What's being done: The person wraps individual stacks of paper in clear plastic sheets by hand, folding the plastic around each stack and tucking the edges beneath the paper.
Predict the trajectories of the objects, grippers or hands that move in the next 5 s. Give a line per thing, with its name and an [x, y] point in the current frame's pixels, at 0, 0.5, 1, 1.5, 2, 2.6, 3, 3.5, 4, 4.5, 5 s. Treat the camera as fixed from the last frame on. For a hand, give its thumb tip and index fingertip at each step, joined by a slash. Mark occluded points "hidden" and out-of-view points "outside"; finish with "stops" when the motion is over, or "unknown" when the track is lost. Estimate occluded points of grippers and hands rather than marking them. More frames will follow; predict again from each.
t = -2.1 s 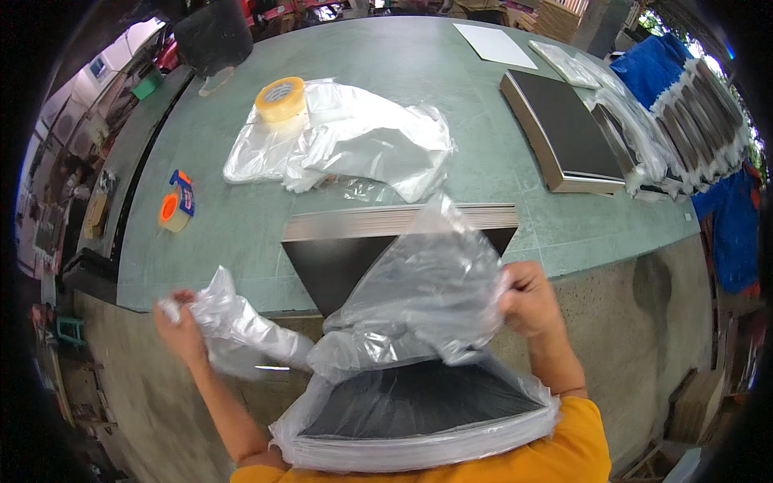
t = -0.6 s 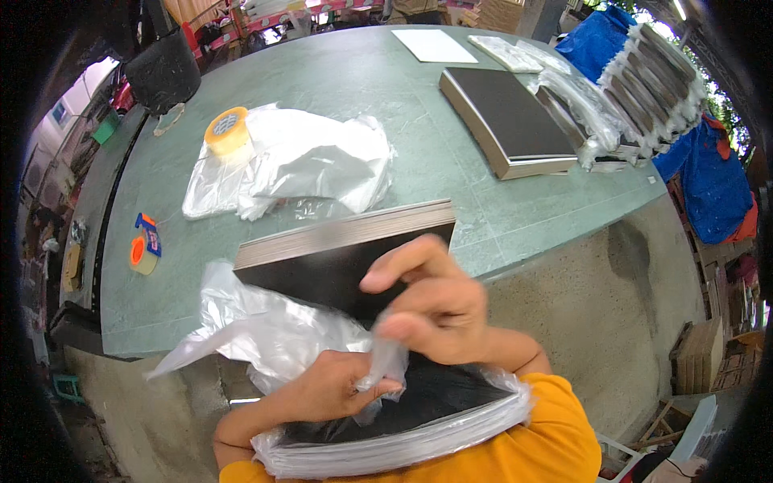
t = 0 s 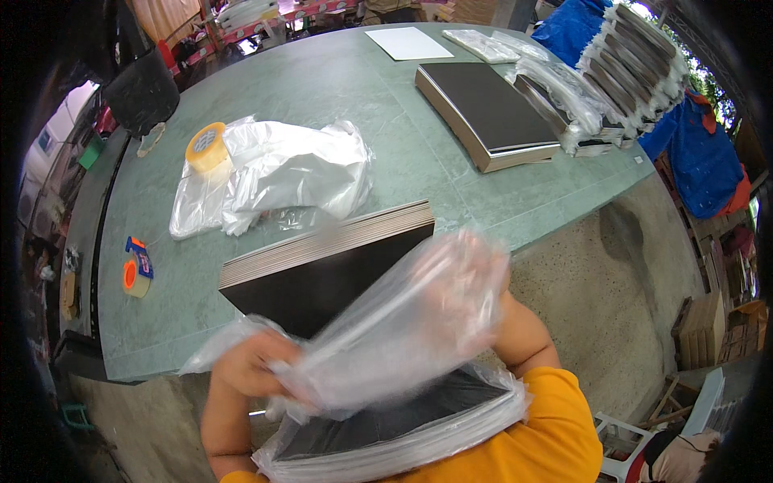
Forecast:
bunch of clear plastic bags: [236, 342] [204, 332] [222, 344] [255, 371] [248, 363] [263, 404] [221, 363] [280, 365] [259, 380] [314, 364] [257, 320]
clear plastic bag: [399, 326] [361, 360] [362, 314] [316, 312] [380, 379] [401, 396] [336, 378] [355, 414] stops
clear plastic bag: hidden hidden hidden hidden hidden hidden hidden hidden [368, 355] [344, 332] [330, 323]
black and white paper board: [332, 280] [332, 280] [332, 280] [334, 303] [384, 381] [405, 396] [342, 380] [355, 414] stops
left hand: [288, 389]/[294, 373] [300, 379]/[298, 370] [309, 395]/[299, 392] [231, 342]/[240, 300] [287, 380]/[301, 381] [317, 376]/[314, 369] [288, 397]/[286, 383] [369, 322]/[370, 315] [358, 374]/[354, 361] [324, 323]/[324, 318] [269, 315]/[249, 303]
right hand: [418, 318]/[404, 340] [475, 390]/[480, 386] [465, 242]/[467, 230] [465, 264]/[443, 239] [442, 332]/[428, 327] [438, 324]/[433, 324] [494, 338]/[478, 360] [368, 366]/[364, 359] [367, 328]/[356, 319] [362, 345]/[364, 331] [381, 328]/[387, 326]

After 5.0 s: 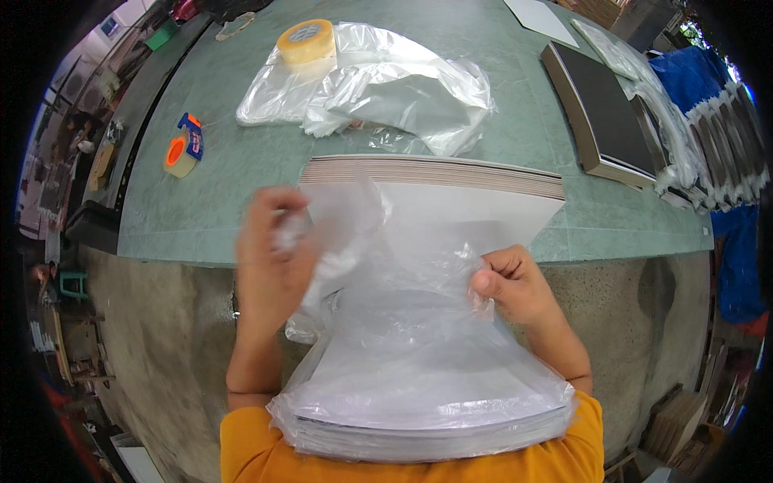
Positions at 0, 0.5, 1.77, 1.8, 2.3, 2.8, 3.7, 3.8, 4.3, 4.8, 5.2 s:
bunch of clear plastic bags: [332, 242] [276, 277] [405, 319] [402, 321] [345, 304] [311, 292] [273, 276] [268, 276] [291, 308] [294, 267] [300, 354]
clear plastic bag: [423, 272] [413, 262] [424, 328] [429, 335] [525, 369] [457, 292] [407, 303] [407, 299] [415, 240] [422, 297] [428, 321]
black and white paper board: [435, 223] [435, 223] [435, 223] [435, 223] [435, 223] [435, 223] [435, 223] [435, 223] [411, 241] [422, 300] [427, 321]
left hand: [350, 239]/[328, 218] [239, 211]/[240, 220] [390, 290]/[396, 289] [383, 284]/[391, 288] [407, 305]/[395, 322] [397, 373]/[395, 364] [312, 312]/[310, 307] [304, 322]/[303, 315] [274, 228]/[292, 173] [266, 311]/[285, 281] [347, 313]/[351, 308]
right hand: [474, 295]/[476, 294] [497, 278]/[489, 294] [452, 389]/[466, 374] [457, 390]/[469, 376] [616, 400]/[587, 398] [526, 285]/[519, 277] [501, 332]/[495, 323] [502, 318]/[498, 308] [559, 252]/[556, 203] [573, 285]/[576, 258] [482, 311]/[479, 306]

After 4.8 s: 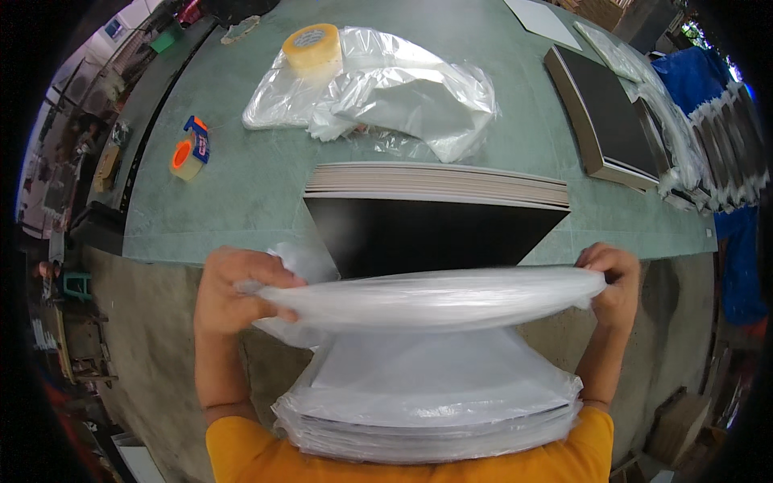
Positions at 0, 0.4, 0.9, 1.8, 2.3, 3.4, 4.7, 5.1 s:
bunch of clear plastic bags: [302, 268] [305, 355] [317, 302] [370, 289] [393, 280] [337, 274] [334, 341] [313, 313]
clear plastic bag: [429, 299] [433, 324] [430, 375] stops
clear plastic bag: hidden hidden hidden hidden hidden [381, 280] [463, 314] [434, 349]
black and white paper board: [429, 302] [433, 323] [430, 375] stops
left hand: [273, 312]/[294, 282] [353, 315]/[357, 310] [402, 347]/[405, 340] [393, 217]/[372, 181] [363, 254]/[373, 211] [313, 248]/[308, 244] [419, 306]/[413, 296] [348, 360]/[363, 354]
right hand: [577, 288]/[581, 262] [487, 314]/[484, 310] [449, 351]/[431, 338] [434, 302]/[435, 297] [437, 305]/[454, 301] [473, 275]/[482, 306] [483, 291]/[473, 303] [533, 385]/[528, 382]

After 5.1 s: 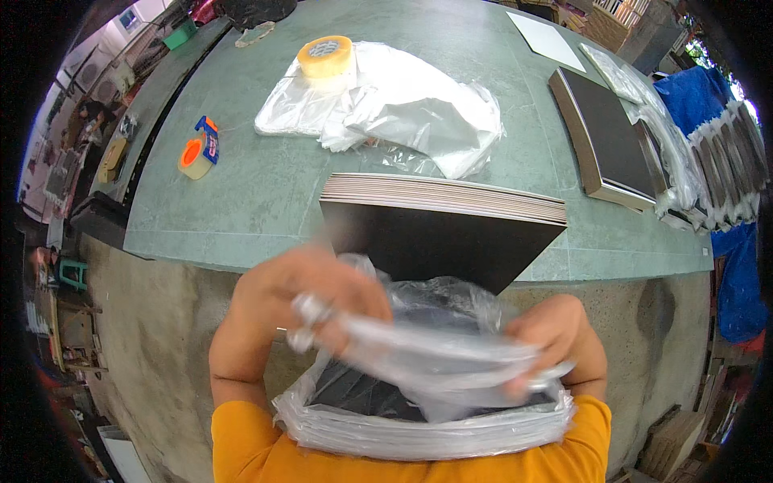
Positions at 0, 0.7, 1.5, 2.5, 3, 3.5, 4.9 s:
bunch of clear plastic bags: [326, 308] [278, 289] [297, 300] [303, 302] [447, 289] [457, 279] [327, 309]
clear plastic bag: [435, 350] [427, 313] [433, 294] [422, 362] [431, 385] stops
black and white paper board: [435, 245] [435, 245] [433, 292] [421, 361] [431, 385] stops
left hand: [356, 353]/[371, 349] [334, 318]/[331, 317] [304, 283]/[322, 254] [358, 388]/[380, 387] [474, 312]/[491, 232] [412, 297]/[420, 225] [452, 353]/[439, 328]
right hand: [526, 390]/[522, 388] [508, 341]/[509, 340] [568, 304]/[570, 291] [507, 380]/[468, 388] [426, 322]/[408, 283] [454, 298]/[451, 274] [464, 312]/[465, 321]

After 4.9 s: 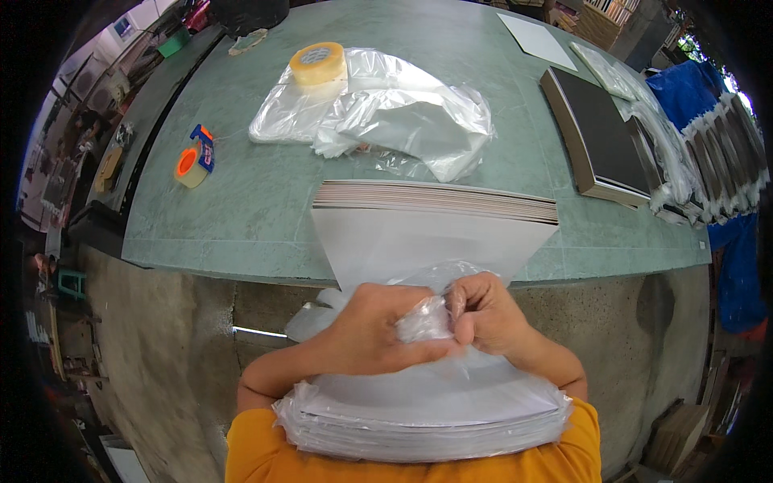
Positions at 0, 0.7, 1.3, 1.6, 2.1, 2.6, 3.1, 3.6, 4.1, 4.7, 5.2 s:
bunch of clear plastic bags: [320, 316] [304, 299] [349, 334] [296, 291] [322, 319] [292, 271] [282, 338] [302, 324] [456, 259] [395, 276] [265, 284]
clear plastic bag: [435, 314] [432, 292] [405, 360] [430, 309] [442, 274] [426, 286] [434, 354] [429, 380] [452, 392] stops
clear plastic bag: hidden hidden hidden hidden hidden hidden hidden hidden hidden [435, 296] [452, 288]
black and white paper board: [429, 245] [429, 245] [429, 245] [429, 245] [429, 245] [425, 287] [433, 354] [428, 380] [452, 392] stops
left hand: [446, 357]/[432, 331] [439, 329]/[433, 316] [370, 389]/[404, 374] [339, 317]/[339, 309] [299, 281]/[293, 278] [299, 279]/[308, 241] [357, 322]/[358, 316] [403, 358]/[399, 352] [432, 291]/[429, 209] [329, 257]/[312, 210] [235, 236]/[236, 235]
right hand: [456, 316]/[458, 324] [466, 313]/[454, 278] [465, 368]/[472, 358] [503, 343]/[508, 339] [597, 242]/[605, 230] [565, 289]/[565, 266] [473, 321]/[475, 319] [443, 363]/[426, 348] [440, 314]/[431, 268] [468, 311]/[469, 306] [550, 267]/[536, 270]

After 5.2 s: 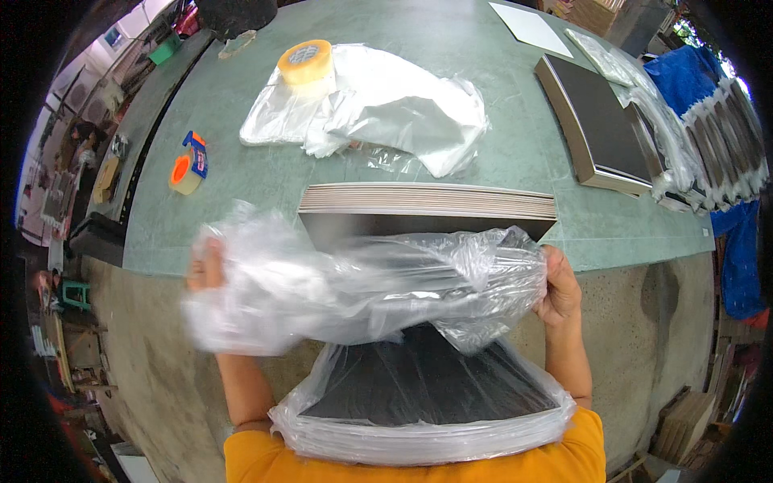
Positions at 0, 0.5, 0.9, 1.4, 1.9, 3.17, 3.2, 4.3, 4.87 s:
bunch of clear plastic bags: [260, 290] [371, 414] [392, 357] [378, 390] [389, 384] [359, 338] [354, 337] [328, 320] [321, 338]
clear plastic bag: [447, 287] [427, 283] [415, 271] [405, 275] [427, 285] [477, 306] [457, 319] [450, 257] [432, 296]
black and white paper board: [423, 235] [423, 235] [423, 235] [423, 235] [423, 235] [423, 235] [423, 235] [423, 235] [438, 294]
left hand: [226, 244]/[229, 242] [430, 335]/[420, 320] [400, 297]/[388, 280] [429, 323]/[419, 315] [432, 326]/[414, 305] [334, 312]/[336, 310] [324, 308]/[332, 307] [284, 262]/[277, 262] [290, 279]/[290, 243]
right hand: [550, 262]/[535, 265] [478, 301]/[470, 316] [455, 342]/[452, 327] [440, 338]/[438, 301] [464, 308]/[471, 312] [475, 310]/[448, 315] [483, 301]/[457, 313] [569, 248]/[586, 226] [554, 297]/[554, 268]

